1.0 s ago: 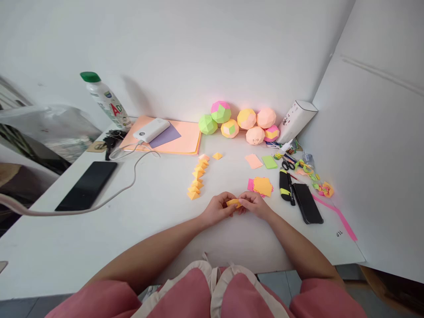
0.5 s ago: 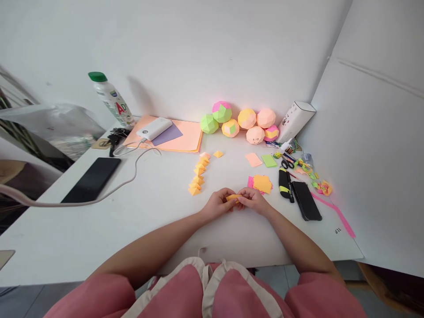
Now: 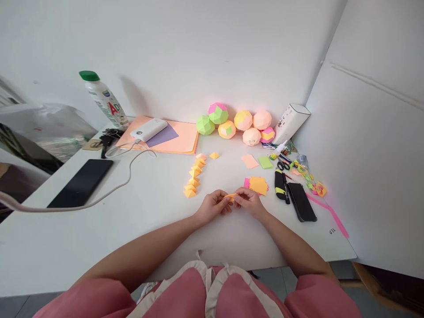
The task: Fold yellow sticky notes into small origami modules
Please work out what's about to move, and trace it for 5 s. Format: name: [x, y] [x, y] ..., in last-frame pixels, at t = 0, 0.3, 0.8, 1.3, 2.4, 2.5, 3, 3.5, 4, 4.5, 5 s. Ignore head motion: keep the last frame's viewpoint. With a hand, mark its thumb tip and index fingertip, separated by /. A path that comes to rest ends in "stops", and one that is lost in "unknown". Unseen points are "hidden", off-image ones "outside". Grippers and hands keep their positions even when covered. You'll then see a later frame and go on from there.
left hand: [231, 197]/[228, 200] [225, 188]/[230, 197] [230, 194]/[229, 204] [230, 197]/[232, 202] [228, 202]/[231, 202] [227, 199]/[231, 201] [229, 201]/[234, 202] [230, 201]/[234, 204] [232, 200]/[231, 206] [232, 198]/[228, 203] [230, 197]/[226, 201]

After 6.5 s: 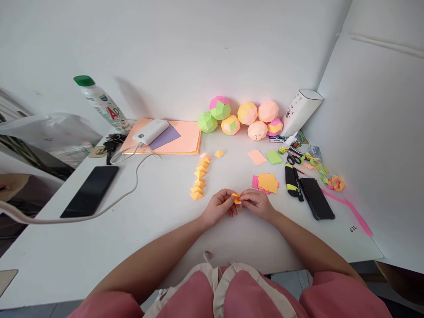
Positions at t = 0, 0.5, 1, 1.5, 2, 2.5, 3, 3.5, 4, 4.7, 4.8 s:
left hand: [237, 195]/[236, 198] [237, 199]/[239, 196] [240, 204]/[242, 196] [238, 206]/[240, 193] [238, 207]/[241, 195] [237, 208]/[240, 194] [238, 197]/[236, 203] [236, 194]/[230, 202] [239, 198]/[235, 208] [239, 202]/[237, 208] [240, 204]/[238, 208]
right hand: [243, 200]/[238, 202] [242, 202]/[239, 202] [241, 201]/[244, 199] [240, 205]/[240, 205] [243, 207]/[243, 209] [243, 208]/[240, 197] [245, 198]/[244, 196] [243, 205]/[238, 204] [242, 204]/[238, 205] [243, 201]/[241, 202] [243, 201]/[242, 201]

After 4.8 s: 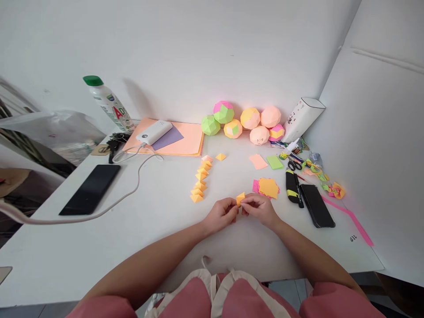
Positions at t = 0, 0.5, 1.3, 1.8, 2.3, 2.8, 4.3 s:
left hand: [240, 208]/[238, 212] [238, 203]/[235, 210] [240, 211]/[235, 214] [238, 209]/[235, 212] [241, 206]/[232, 204] [236, 199]/[235, 202] [234, 196]/[232, 198]
right hand: [243, 205]/[242, 206] [241, 204]/[241, 206] [241, 210]/[243, 210] [245, 207]/[243, 208] [241, 209]/[243, 211] [245, 205]/[241, 196] [243, 201]/[243, 201]

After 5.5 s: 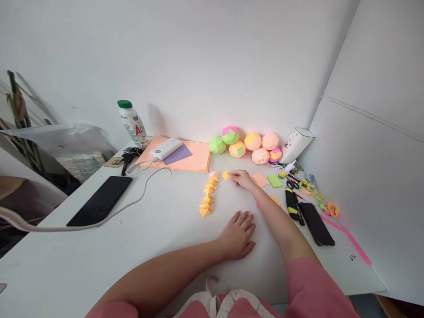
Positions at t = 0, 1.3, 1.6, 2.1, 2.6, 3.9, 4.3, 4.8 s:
yellow sticky note: hidden [265, 202] [265, 202] [249, 213] [249, 216] [247, 210] stops
left hand: [255, 245]/[256, 225] [253, 244]/[255, 227] [253, 245]/[255, 229] [244, 206]/[247, 211] [248, 212]/[241, 217] [248, 213]/[246, 217] [248, 214]/[244, 220] [249, 213]/[243, 220]
right hand: [230, 177]/[230, 177] [264, 209]/[261, 203] [268, 204]/[264, 206] [251, 210]/[250, 213] [254, 208]/[253, 214] [252, 215]/[254, 221] [251, 214]/[251, 207] [250, 215]/[253, 221]

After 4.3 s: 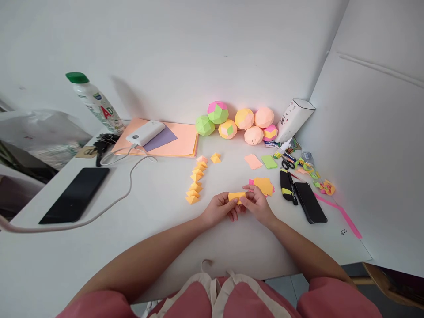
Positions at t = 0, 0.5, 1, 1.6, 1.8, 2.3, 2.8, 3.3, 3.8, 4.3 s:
right hand: [242, 198]/[243, 190] [241, 199]/[244, 205] stops

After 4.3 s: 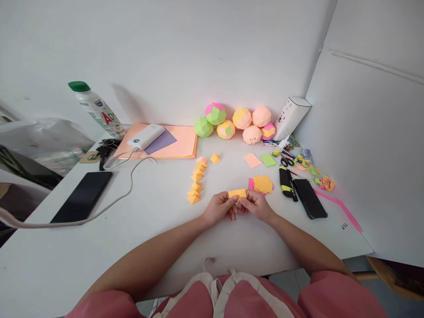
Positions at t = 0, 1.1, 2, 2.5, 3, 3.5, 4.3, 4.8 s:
left hand: [238, 196]/[233, 204] [240, 201]/[236, 206] [240, 201]/[237, 207] [240, 200]/[237, 205] [238, 204]/[235, 205] [232, 190]/[231, 195] [236, 193]/[234, 197] [236, 194]/[235, 197]

